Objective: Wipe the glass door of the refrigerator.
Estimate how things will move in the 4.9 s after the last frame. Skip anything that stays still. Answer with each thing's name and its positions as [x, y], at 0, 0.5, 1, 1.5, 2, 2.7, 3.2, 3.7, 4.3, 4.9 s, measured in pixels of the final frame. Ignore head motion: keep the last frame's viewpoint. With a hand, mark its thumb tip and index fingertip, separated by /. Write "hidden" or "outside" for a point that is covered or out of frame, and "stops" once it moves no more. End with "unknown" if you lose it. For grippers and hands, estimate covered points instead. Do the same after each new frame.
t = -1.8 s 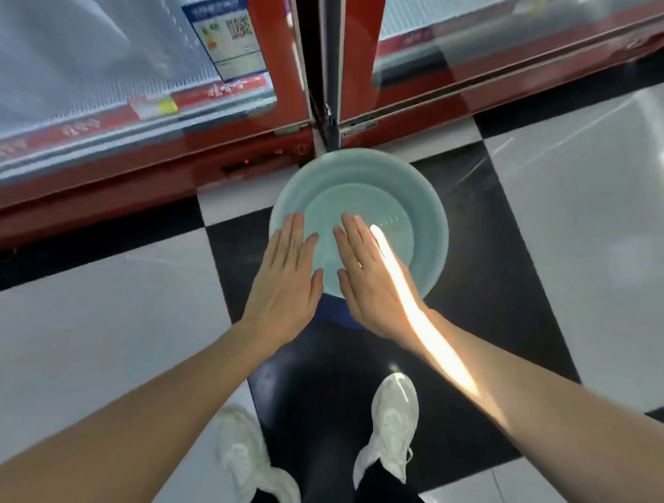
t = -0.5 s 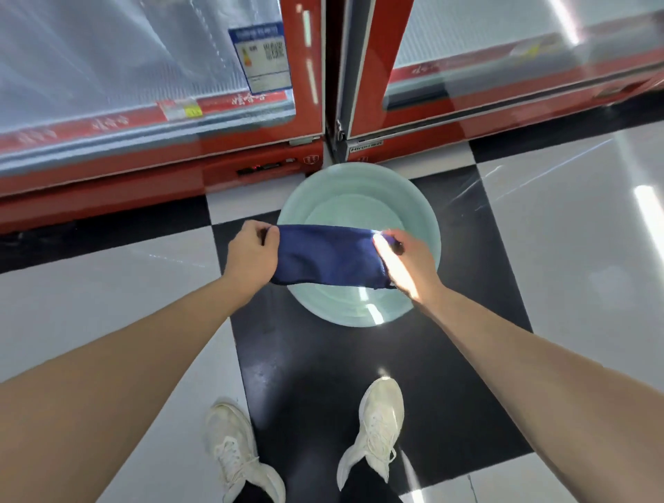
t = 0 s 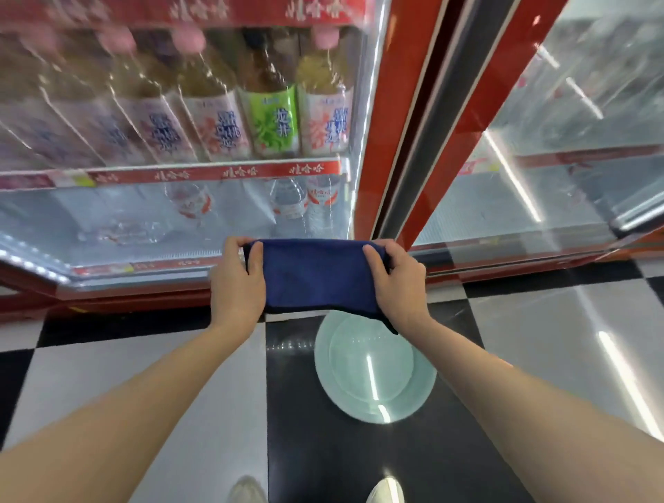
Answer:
left hand: [254, 242]/[256, 245] outside unknown
right hand: [371, 248]/[364, 249] outside unknown

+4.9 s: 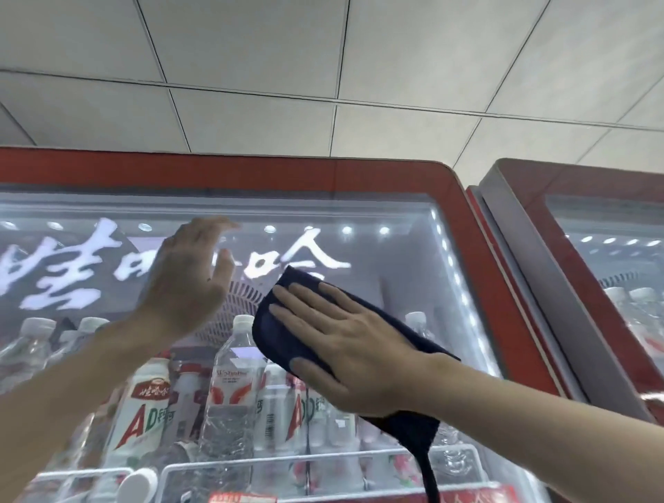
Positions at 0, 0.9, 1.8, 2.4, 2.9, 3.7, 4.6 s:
dark blue rag: [351, 353] [283, 285] [234, 239] [168, 292] [56, 381] outside outside
left hand: [226, 252]/[235, 229] [163, 264]/[184, 242] [86, 265]/[119, 246] [16, 282]/[61, 257] outside/[3, 256] outside outside
right hand: [296, 359]/[277, 304] [228, 274]/[219, 234] [184, 220]/[188, 188] [112, 280]/[110, 239] outside outside outside

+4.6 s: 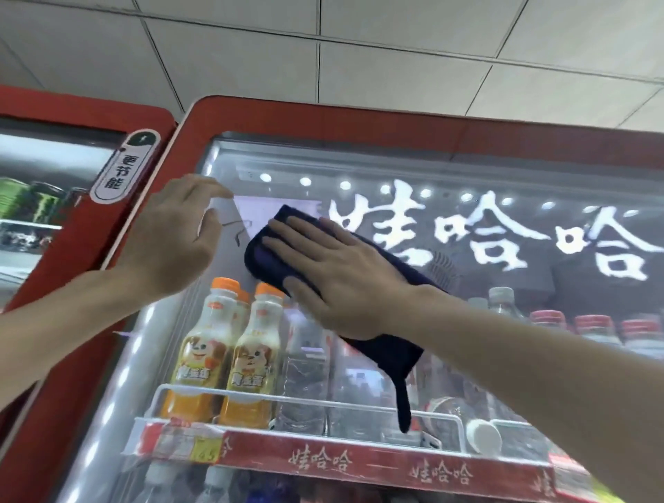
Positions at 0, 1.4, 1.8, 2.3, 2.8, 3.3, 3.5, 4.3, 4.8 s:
dark blue rag: [340, 286] [242, 268] [249, 165] [229, 202] [160, 308] [157, 303] [159, 300] [264, 279] [307, 396]
left hand: [211, 214]/[227, 198] [143, 195]/[166, 180] [149, 199]/[171, 183] [123, 216]/[139, 191] [82, 203]/[108, 192] [180, 281]/[172, 241] [198, 272]/[184, 229] [312, 262]/[325, 233] [359, 387]/[382, 336]
right hand: [288, 275]/[271, 228] [184, 258]/[173, 214] [206, 140]/[221, 114] [181, 173]/[197, 140] [121, 255]/[167, 216] [244, 248]/[219, 237] [327, 345]/[327, 304] [417, 347]/[424, 295] [502, 336]/[500, 284]

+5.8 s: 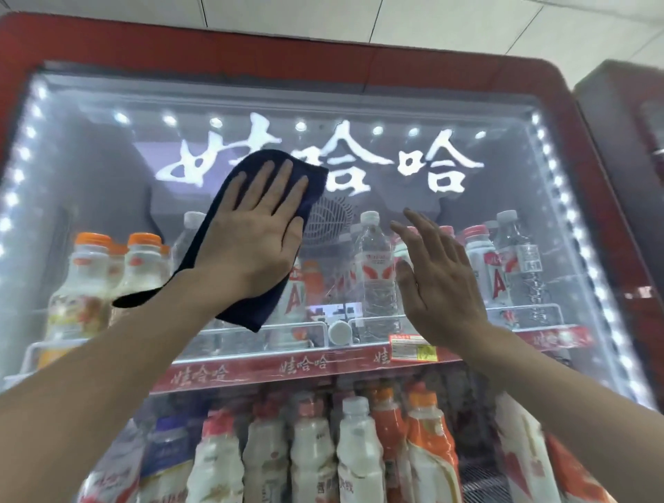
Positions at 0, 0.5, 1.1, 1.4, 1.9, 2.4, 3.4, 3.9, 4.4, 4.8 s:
dark blue rag: [255, 235] [309, 301] [365, 320] [366, 250] [403, 246] [485, 375] [501, 251] [559, 315] [626, 342] [637, 357]
left hand: [298, 215]/[300, 173] [353, 289]/[362, 249] [410, 310]/[416, 271] [407, 232]/[399, 193] [445, 229]/[435, 191] [522, 370]/[524, 324] [540, 234]/[520, 197] [587, 303]/[583, 264] [646, 319]/[624, 276] [655, 330]/[623, 289]
right hand: [402, 262]/[394, 227] [447, 253]/[429, 225] [492, 263]/[473, 231] [495, 267]/[479, 233] [547, 277]/[528, 242] [579, 275]/[553, 242] [627, 288]/[609, 249] outside/[645, 251] outside/[663, 244] outside/[649, 256]

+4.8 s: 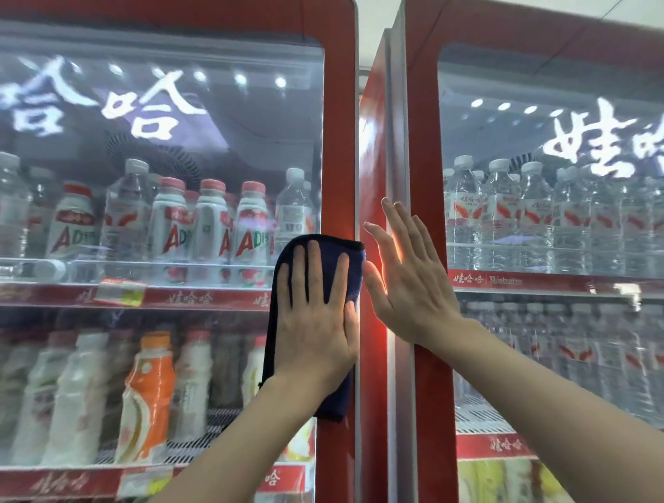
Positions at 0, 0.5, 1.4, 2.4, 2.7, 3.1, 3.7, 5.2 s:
dark blue rag: [313, 324] [298, 324] [258, 319] [151, 338] [103, 417] [92, 357] [72, 335] outside
left hand: [343, 300]/[335, 256] [262, 288]/[294, 240] [96, 334]/[124, 303] [35, 345]/[48, 303] outside outside outside outside
right hand: [368, 260]/[373, 223] [311, 307]/[306, 284] [239, 321]/[208, 274] [117, 326]/[123, 274] [69, 423]/[39, 377] [58, 346]/[78, 290] [35, 329]/[44, 276] outside

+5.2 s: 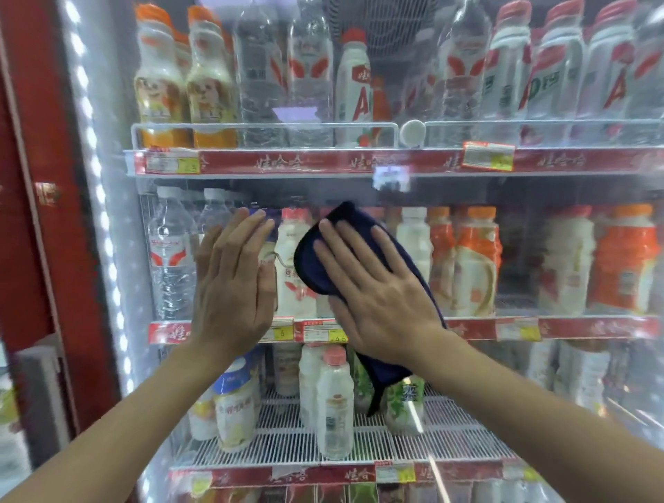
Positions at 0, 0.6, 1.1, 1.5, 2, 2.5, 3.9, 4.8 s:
dark blue rag: [369, 290] [334, 229] [290, 190] [255, 321] [191, 257] [130, 230] [125, 337] [199, 303]
left hand: [261, 256]/[262, 218] [210, 254]/[211, 215] [164, 262]/[166, 220] [142, 271]/[169, 224] [94, 312]/[120, 270] [61, 334]/[49, 365] [149, 317]/[125, 278] [243, 293]/[238, 243]
right hand: [331, 290]/[326, 235] [302, 223]/[303, 166] [253, 191]/[234, 136] [216, 330]/[191, 282] [158, 252]/[150, 195] [94, 226]/[74, 170] [265, 346]/[317, 320] [373, 390]/[421, 343]

